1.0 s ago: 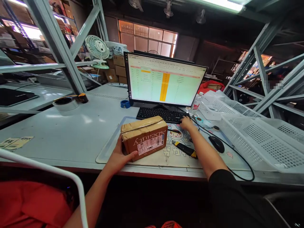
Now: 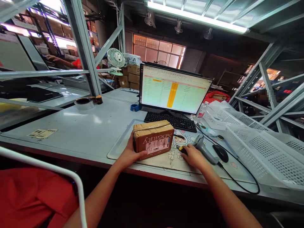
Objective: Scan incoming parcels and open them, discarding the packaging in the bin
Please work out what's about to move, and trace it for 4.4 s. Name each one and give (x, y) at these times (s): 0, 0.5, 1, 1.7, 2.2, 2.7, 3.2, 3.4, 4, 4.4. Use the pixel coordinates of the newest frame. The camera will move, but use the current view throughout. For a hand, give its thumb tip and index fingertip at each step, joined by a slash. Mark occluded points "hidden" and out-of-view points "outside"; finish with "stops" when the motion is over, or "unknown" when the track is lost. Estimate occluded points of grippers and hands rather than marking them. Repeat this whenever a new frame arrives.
brown printed cardboard box: (153, 139) (154, 141) (158, 140) (158, 141) (150, 141) (136, 142) (146, 144) stops
black and yellow utility knife: (183, 150) (188, 143) (194, 155) (189, 185) (188, 155) (159, 131) (186, 147) (185, 151) (198, 158) (198, 158)
left hand: (147, 149)/(135, 130) (145, 150)/(142, 134) (148, 146)/(140, 126) (149, 149)/(157, 128) (141, 150)/(140, 120) (127, 149)/(118, 125) (126, 143)/(127, 124) (137, 132)/(138, 123) (138, 119)/(135, 124) (151, 142)/(149, 134)
right hand: (182, 151)/(182, 146) (179, 130)/(175, 131) (185, 139)/(181, 138) (174, 152)/(169, 132) (181, 148)/(174, 133) (167, 135)/(157, 127) (186, 148)/(184, 139) (186, 149)/(186, 143) (162, 141)/(162, 142) (165, 155)/(161, 160)

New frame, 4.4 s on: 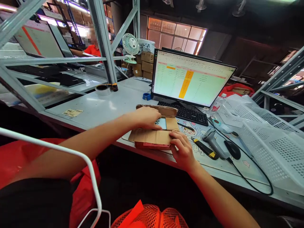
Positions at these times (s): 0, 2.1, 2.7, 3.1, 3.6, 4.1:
gray handheld barcode scanner: (214, 142) (212, 141) (213, 135) (213, 131) (212, 136) hidden
pink and pale blue product box: (161, 124) (171, 128) (175, 132) (167, 131) (158, 130) (157, 130)
left hand: (161, 129)/(159, 121) (161, 126)/(163, 124) (166, 141)/(171, 139) (157, 136)/(158, 125) (156, 127)/(147, 111) (152, 131)/(147, 123)
right hand: (173, 142)/(169, 146) (208, 144)/(216, 139) unknown

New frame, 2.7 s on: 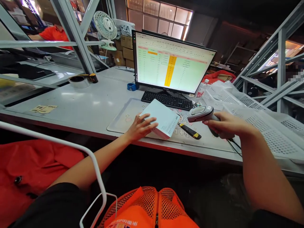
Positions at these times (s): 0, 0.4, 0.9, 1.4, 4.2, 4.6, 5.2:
pink and pale blue product box: (160, 118) (152, 118) (142, 118) (143, 118) hidden hidden hidden
white and green plastic mailer: hidden hidden hidden hidden hidden (141, 101) (144, 113)
left hand: (152, 128)/(157, 126) (143, 124)/(143, 113) (140, 115)/(129, 100) (137, 120)/(132, 113) unknown

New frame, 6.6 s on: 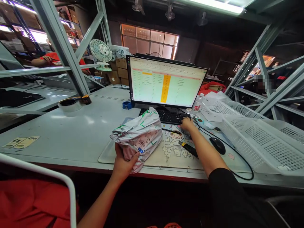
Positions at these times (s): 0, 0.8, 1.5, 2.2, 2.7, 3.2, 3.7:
black and yellow utility knife: (189, 149) (187, 145) (134, 144) (184, 145) hidden hidden hidden
white and green plastic mailer: (139, 136) (140, 141) (141, 157) (149, 149) (144, 154) (144, 155) (139, 162)
left hand: (137, 152)/(119, 139) (127, 154)/(124, 137) (117, 168)/(130, 163) (149, 145)/(147, 141) (148, 149)/(146, 153) (146, 155)/(145, 148) (142, 201)/(140, 210)
right hand: (180, 126)/(179, 121) (186, 148)/(186, 140) (135, 142)/(136, 144) (184, 144)/(183, 140) (146, 138)/(137, 134) (148, 144)/(140, 136) (146, 123)/(149, 126)

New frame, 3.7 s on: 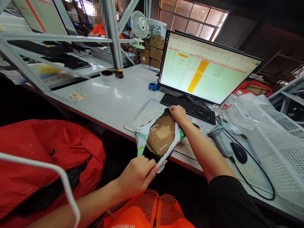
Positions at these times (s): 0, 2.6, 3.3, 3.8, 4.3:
black and yellow utility knife: hidden (211, 145) (206, 137) (201, 126) (181, 124)
white and green plastic mailer: (157, 138) outside hidden hidden hidden
crumpled brown cardboard box: (161, 134) (169, 125) (171, 127) (177, 127) (170, 123)
left hand: (157, 168)/(153, 174) (163, 121)/(162, 122) (165, 123)/(162, 116) (165, 134)/(165, 112) (162, 130)/(162, 110)
right hand: (169, 107)/(170, 111) outside (207, 140)/(207, 135) (201, 129)/(191, 123) (184, 129)/(180, 121)

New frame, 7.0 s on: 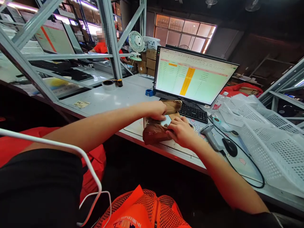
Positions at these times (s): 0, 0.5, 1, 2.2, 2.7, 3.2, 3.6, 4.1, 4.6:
crumpled brown cardboard box: (161, 124) (163, 123) (163, 124) (167, 120) (166, 121) (165, 116) (167, 113) (165, 112) (165, 115)
pink and pale blue product box: (166, 121) (166, 121) (166, 123) hidden hidden (151, 129) (155, 130) (159, 129) (159, 131)
left hand: (164, 119)/(161, 118) (160, 131)/(157, 125) (152, 138)/(148, 141) unknown
right hand: (166, 131)/(168, 133) (172, 130)/(173, 132) (184, 117)/(182, 116) (194, 141)/(182, 145) (191, 130)/(188, 135) (193, 119)/(189, 123) (181, 126)/(181, 123) (185, 119)/(178, 121) (187, 122)/(186, 129)

